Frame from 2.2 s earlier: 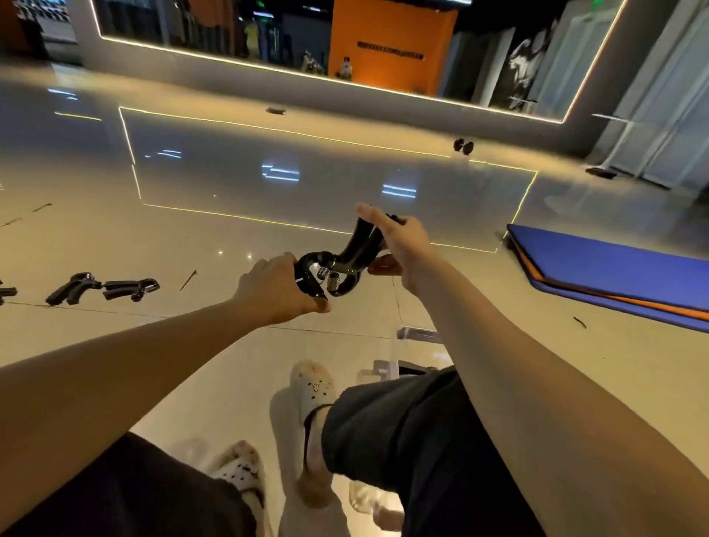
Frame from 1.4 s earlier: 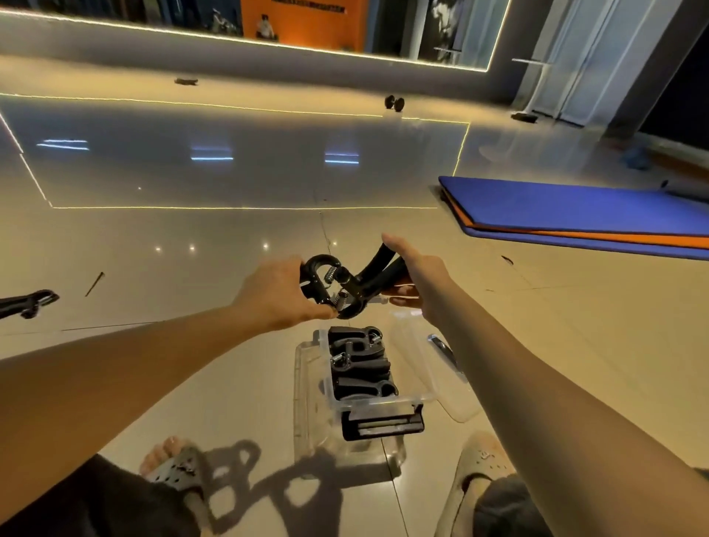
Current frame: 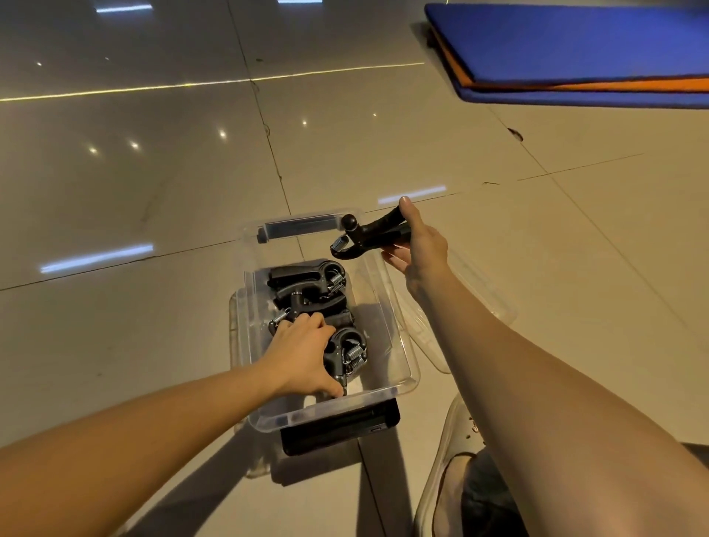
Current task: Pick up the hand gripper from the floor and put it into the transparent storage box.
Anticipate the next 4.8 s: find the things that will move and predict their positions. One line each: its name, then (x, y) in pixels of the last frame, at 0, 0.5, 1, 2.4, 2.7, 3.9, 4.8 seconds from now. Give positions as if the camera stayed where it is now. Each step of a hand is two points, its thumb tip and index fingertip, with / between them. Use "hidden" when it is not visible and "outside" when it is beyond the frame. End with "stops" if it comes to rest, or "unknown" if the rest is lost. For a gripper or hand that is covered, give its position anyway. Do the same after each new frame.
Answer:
black hand gripper: (338, 354) (340, 356) (343, 353) (329, 367) stops
black hand gripper: (370, 235) (371, 236) (371, 236) (370, 241) (369, 239) (322, 258) (319, 238)
left hand: (348, 391)/(335, 330) (350, 391)/(336, 334) (355, 385)/(342, 326) (331, 333)/(328, 297) (333, 286)/(319, 253) (287, 247)/(297, 231) (310, 242)/(316, 238)
right hand: (397, 204)/(397, 225) (392, 207)/(403, 220) (393, 207)/(403, 221) (390, 213)/(403, 223) (386, 211)/(403, 217) (332, 235)/(335, 241) (356, 203)/(353, 227)

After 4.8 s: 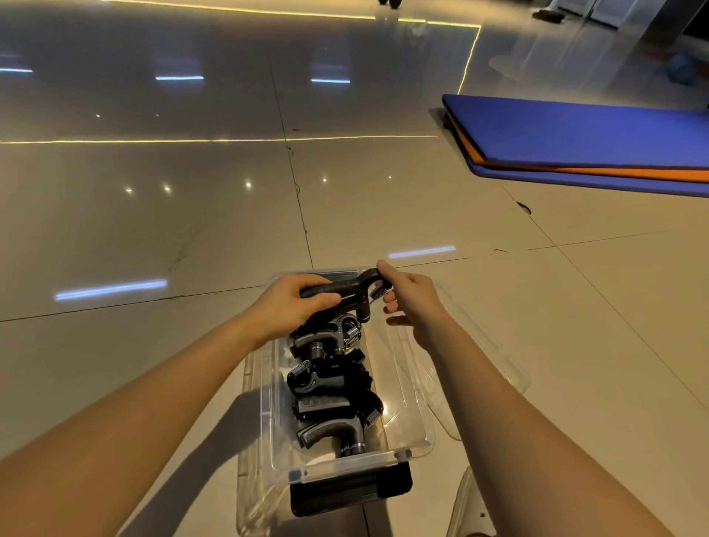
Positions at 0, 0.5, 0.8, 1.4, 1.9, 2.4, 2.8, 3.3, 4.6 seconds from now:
black hand gripper: (346, 292) (343, 295) (341, 301) (338, 322) (336, 326) (333, 328) (331, 334) stops
left hand: (337, 296)/(342, 293) (345, 320)/(331, 276) (339, 319)/(328, 287) (336, 337)/(328, 309) (332, 335)/(328, 308) (325, 331)/(315, 317) (299, 325)/(301, 307) (126, 355)/(113, 334) outside
right hand: (381, 263)/(375, 284) (372, 283)/(371, 298) (388, 284)/(383, 292) (391, 297)/(396, 289) (392, 295)/(396, 288) (391, 296)/(395, 288) (393, 299)/(396, 292) (199, 309)/(214, 277) outside

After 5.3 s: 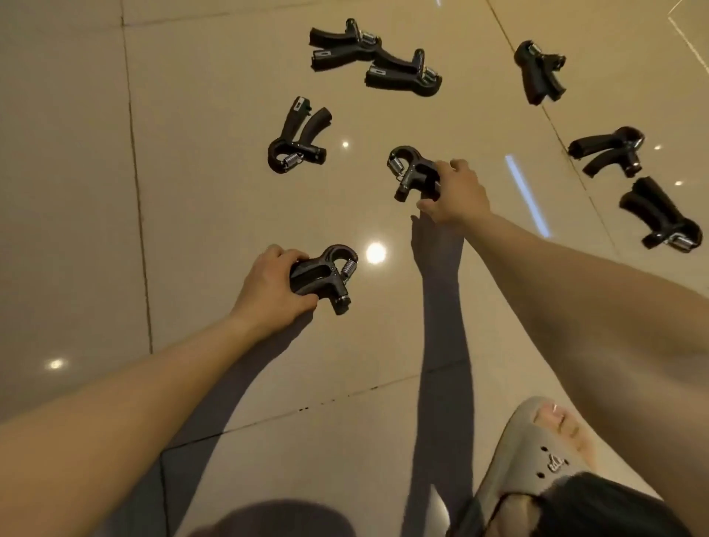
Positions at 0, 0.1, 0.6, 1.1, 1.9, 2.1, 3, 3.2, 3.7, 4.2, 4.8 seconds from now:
black hand gripper: (323, 277) (317, 261) (330, 242) (408, 300) hidden hidden hidden hidden outside outside outside
black hand gripper: (415, 175) (415, 175) (415, 197) (602, 166) hidden hidden hidden hidden outside outside outside
left hand: (316, 298)/(308, 263) (315, 283)/(304, 250) (332, 270)/(317, 234) (391, 390)/(362, 277) unknown
right hand: (422, 205)/(435, 170) (418, 201)/(435, 171) (422, 220)/(437, 204) (662, 323)/outside unknown

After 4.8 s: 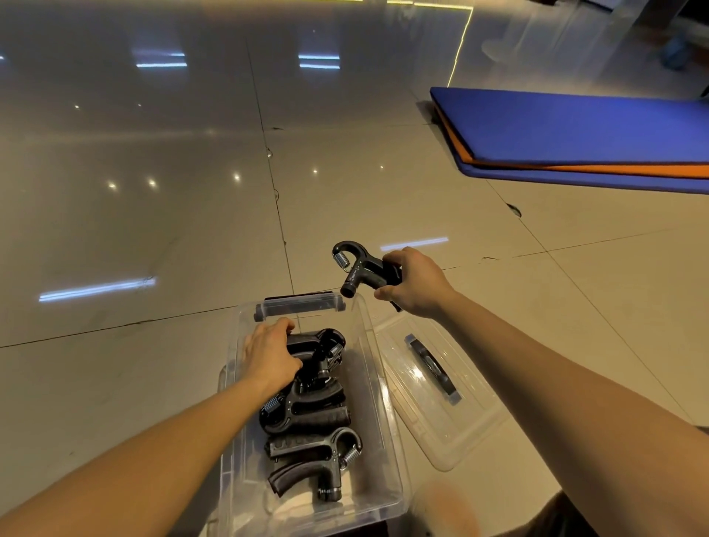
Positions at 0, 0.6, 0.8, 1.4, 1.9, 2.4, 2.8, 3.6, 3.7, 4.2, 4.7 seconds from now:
black hand gripper: (314, 350) (296, 358) stops
black hand gripper: (367, 269) (328, 292) (326, 308) (322, 372) (314, 338) (292, 356) (298, 382) (292, 408) (292, 408) (284, 414) (211, 497)
left hand: (302, 364)/(293, 326) (297, 265)/(292, 254) (290, 285)/(289, 273) (298, 323)/(303, 315) (267, 296)/(263, 308) (260, 350)/(265, 343) (263, 378)/(267, 367) (242, 430)/(234, 358) (247, 436)/(233, 357) (244, 448)/(233, 356) (16, 405)/(6, 333)
right hand: (373, 290)/(382, 263) (341, 309)/(341, 267) (337, 328)/(336, 281) (319, 326)/(319, 336) (328, 331)/(314, 319) (314, 361)/(313, 324) (307, 406)/(312, 352) (301, 425)/(304, 379) (300, 424)/(304, 379) (299, 405)/(314, 360) (67, 345)/(106, 305)

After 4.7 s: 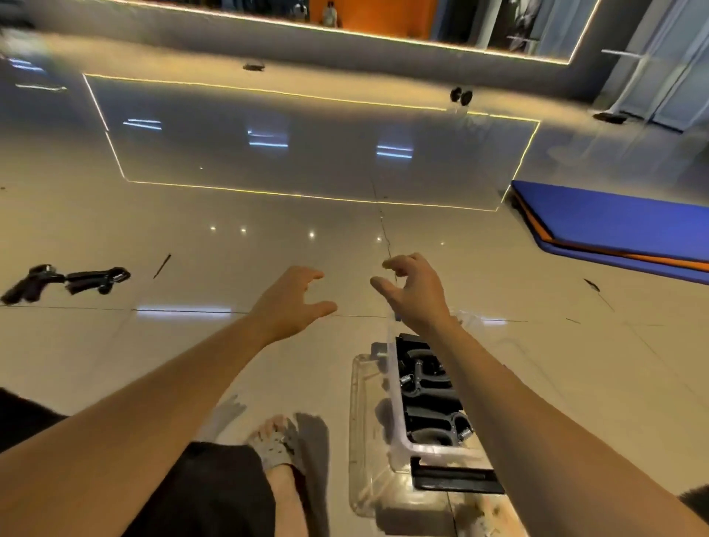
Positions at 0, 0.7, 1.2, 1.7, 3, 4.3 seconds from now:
black hand gripper: (33, 283) (33, 283) (33, 283) (28, 269) (25, 276) (246, 261)
black hand gripper: (96, 280) (96, 280) (96, 280) (98, 284) (116, 297) (373, 270)
left hand: (335, 306)/(323, 273) (10, 301)/outside outside (32, 271)/outside (33, 291)/(8, 275) (254, 291)/(235, 241)
right hand: (371, 278)/(381, 265) (67, 249)/(89, 241) (32, 253)/(48, 241) (55, 268)/(66, 256) (65, 278)/(85, 262) (310, 257)/(344, 220)

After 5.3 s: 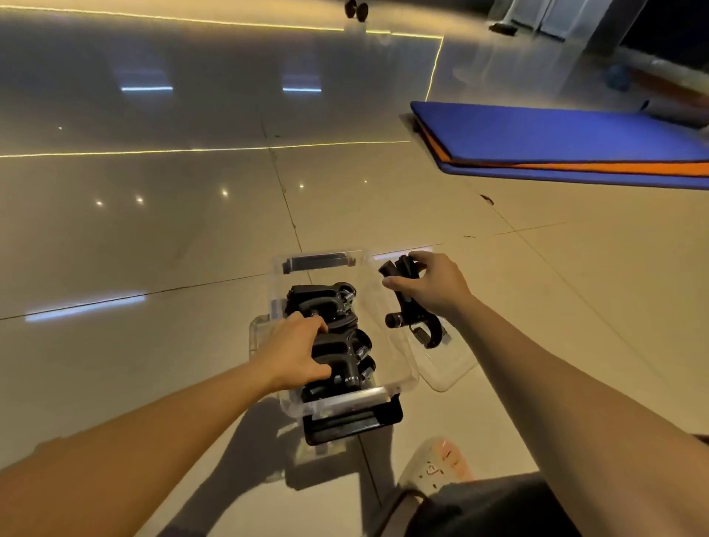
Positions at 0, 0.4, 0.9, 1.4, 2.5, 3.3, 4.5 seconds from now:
black hand gripper: (338, 357) (349, 354) (346, 359) (348, 362) (342, 371) (342, 371) hidden
black hand gripper: (411, 302) (393, 304) (392, 305) (391, 304) (347, 292) (346, 334) (345, 364)
left hand: (333, 366)/(327, 332) (349, 367)/(342, 329) (344, 370)/(339, 336) (335, 374)/(327, 348) (328, 283)/(332, 286) (337, 361)/(327, 317) (333, 371)/(330, 336)
right hand: (382, 278)/(409, 253) (368, 283)/(393, 258) (367, 284)/(392, 263) (366, 286)/(389, 264) (330, 302)/(333, 259) (374, 315)/(369, 321) (389, 313)/(390, 295)

